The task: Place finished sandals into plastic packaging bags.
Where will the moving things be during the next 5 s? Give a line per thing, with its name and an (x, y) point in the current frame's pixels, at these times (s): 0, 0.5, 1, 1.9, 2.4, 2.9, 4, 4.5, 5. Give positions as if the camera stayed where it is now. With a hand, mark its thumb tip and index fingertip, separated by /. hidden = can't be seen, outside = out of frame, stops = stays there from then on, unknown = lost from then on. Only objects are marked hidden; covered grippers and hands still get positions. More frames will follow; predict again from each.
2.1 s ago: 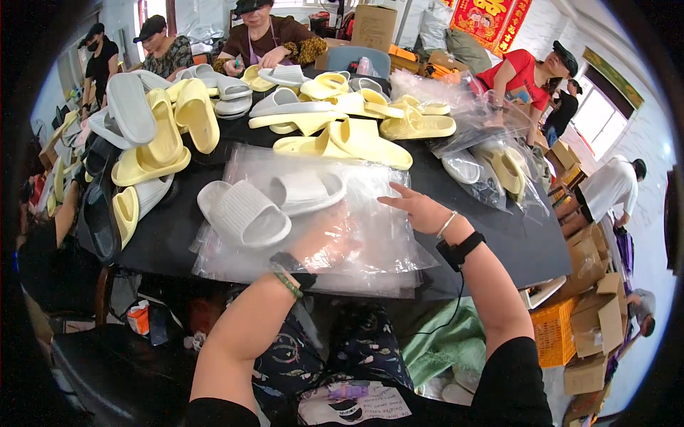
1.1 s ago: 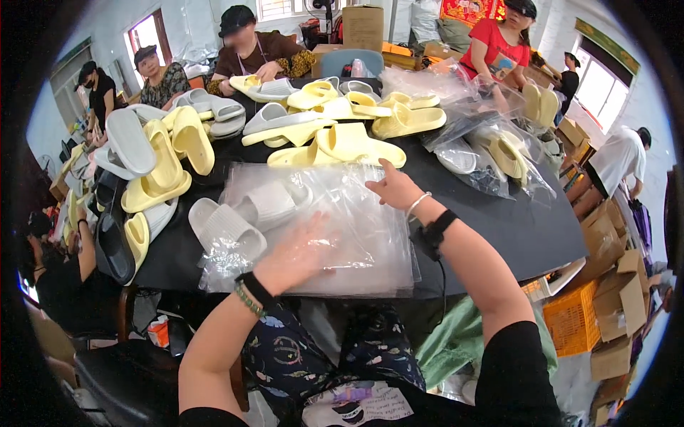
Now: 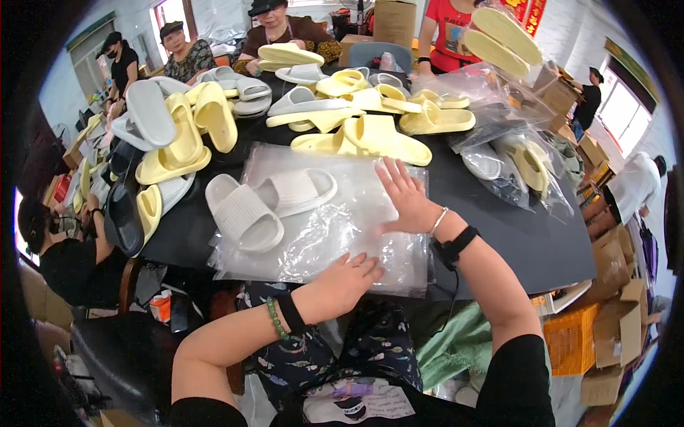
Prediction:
white ribbed sandal: (244, 213) (247, 213) (251, 192) (166, 126) (298, 233) (332, 254) (296, 220) (304, 219) (293, 216)
white ribbed sandal: (295, 192) (295, 192) (309, 186) (254, 144) (336, 197) (336, 196) (291, 173) (278, 176) (278, 176)
left hand: (360, 287)/(382, 267) (242, 196)/(223, 187) (262, 177)/(245, 181) (169, 92)/(145, 110) (302, 212)/(289, 207) (334, 219)/(327, 213) (274, 201)/(275, 186) (290, 220)/(273, 197) (284, 236)/(274, 184)
right hand: (383, 227)/(387, 167) (384, 258)/(385, 197) unknown

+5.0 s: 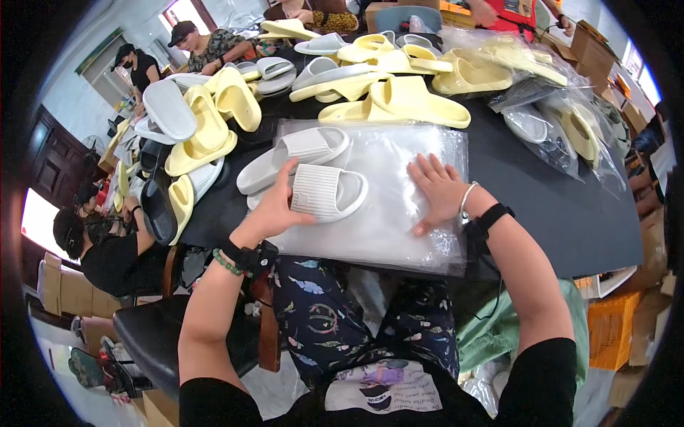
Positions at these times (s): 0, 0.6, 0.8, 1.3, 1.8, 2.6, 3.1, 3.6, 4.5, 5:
white ribbed sandal: (312, 193) (206, 152) (174, 145) (136, 50) (148, 124) (139, 118) (150, 113) stops
white ribbed sandal: (294, 153) (294, 144) (282, 125) (253, 82) (174, 71) (206, 73) stops
left hand: (310, 215)/(296, 162) (238, 176)/(256, 139) (240, 171)/(255, 136) (202, 45)/(213, 21) (167, 109)/(173, 98) (200, 103)/(200, 87) (403, 215)/(398, 180) (400, 222)/(395, 182) (367, 201)/(381, 171) (353, 191)/(366, 162)

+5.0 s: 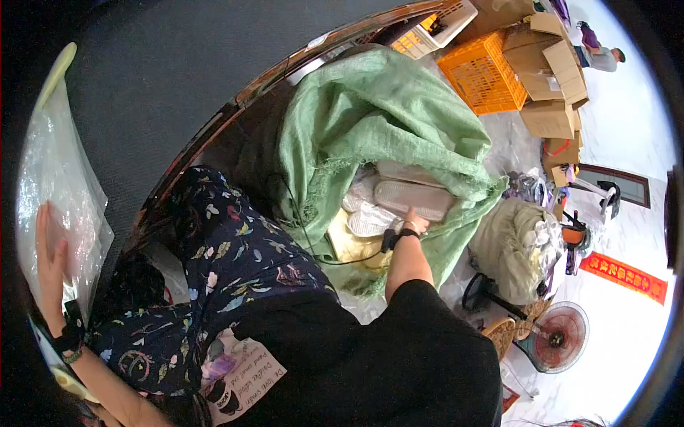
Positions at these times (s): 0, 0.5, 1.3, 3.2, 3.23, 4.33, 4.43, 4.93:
white ribbed sandal: (414, 199) (422, 193) (538, 181) (58, 280) (59, 277) (55, 295) stops
white ribbed sandal: (408, 173) (400, 175) (472, 41) (51, 191) (54, 191) (44, 214) (44, 214) (44, 207)
clear plastic bag: (411, 188) (413, 185) (536, 105) (73, 201) (76, 199) (66, 227) (66, 227) (57, 231)
left hand: (62, 235)/(48, 202) (61, 229)/(49, 200) (52, 217)/(38, 195) (86, 277)/(66, 240) (88, 273)/(70, 235) unknown
right hand: (412, 207)/(424, 224) (438, 197)/(437, 204) (596, 166)/(597, 136) unknown

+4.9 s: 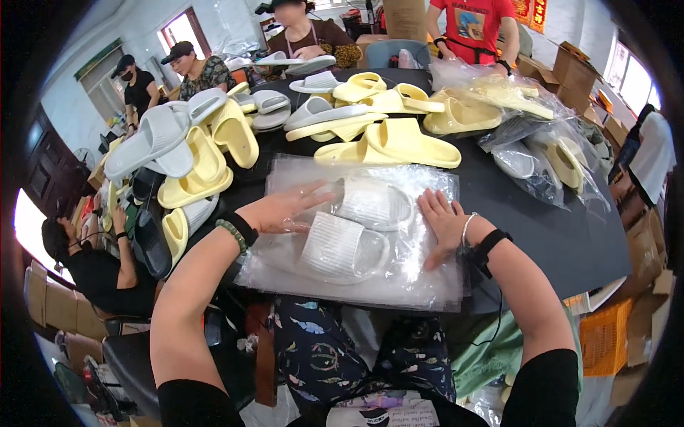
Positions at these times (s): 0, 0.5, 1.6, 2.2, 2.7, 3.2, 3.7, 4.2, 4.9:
white ribbed sandal: (329, 247) (332, 248) (228, 194) (366, 256) (284, 233) (287, 226) (271, 214) (244, 133) (140, 133)
white ribbed sandal: (361, 203) (362, 202) (176, 129) (353, 188) (260, 185) (241, 202) (241, 202) (266, 212) (145, 164)
left hand: (310, 228)/(333, 193) (329, 223)/(340, 207) (177, 193)/(175, 183) (354, 220)/(347, 219) (268, 209)/(262, 206) (293, 279)/(265, 239) (259, 260)/(257, 231) (230, 176)/(223, 163) (150, 131)/(163, 131)

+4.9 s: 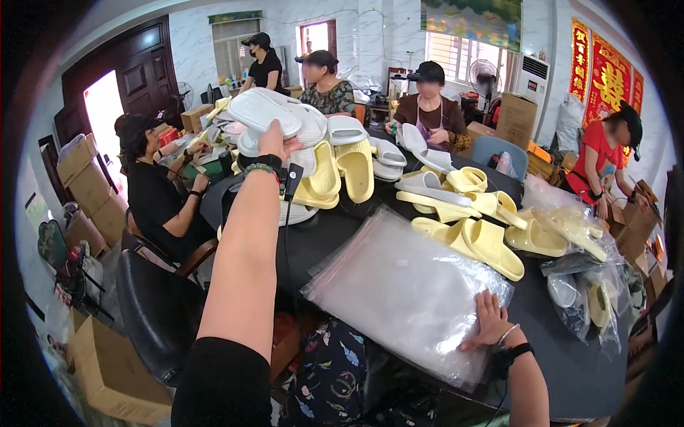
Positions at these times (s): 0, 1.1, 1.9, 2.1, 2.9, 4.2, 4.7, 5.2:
white ribbed sandal: (265, 113) (243, 118) (243, 118) (243, 118) (243, 118) (243, 118) (243, 118) hidden
left hand: (276, 118)/(285, 125) (425, 211)/(419, 206) (460, 327)/(463, 296) (465, 321)/(465, 293) (469, 316)/(460, 300) (465, 320)/(457, 302) stops

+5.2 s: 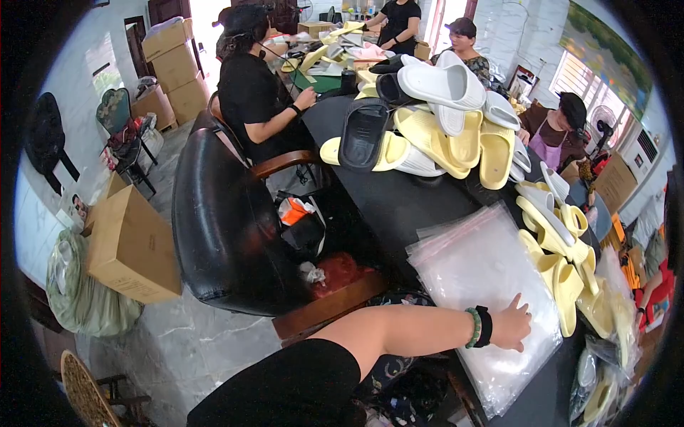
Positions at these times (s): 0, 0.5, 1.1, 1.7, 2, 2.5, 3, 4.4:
left hand: (517, 352)/(518, 332) (516, 353)/(517, 332) (515, 353)/(517, 332) (513, 353)/(516, 333) (506, 353)/(508, 333) (500, 339)/(507, 330) (504, 319)/(517, 308) (505, 285)/(516, 277)

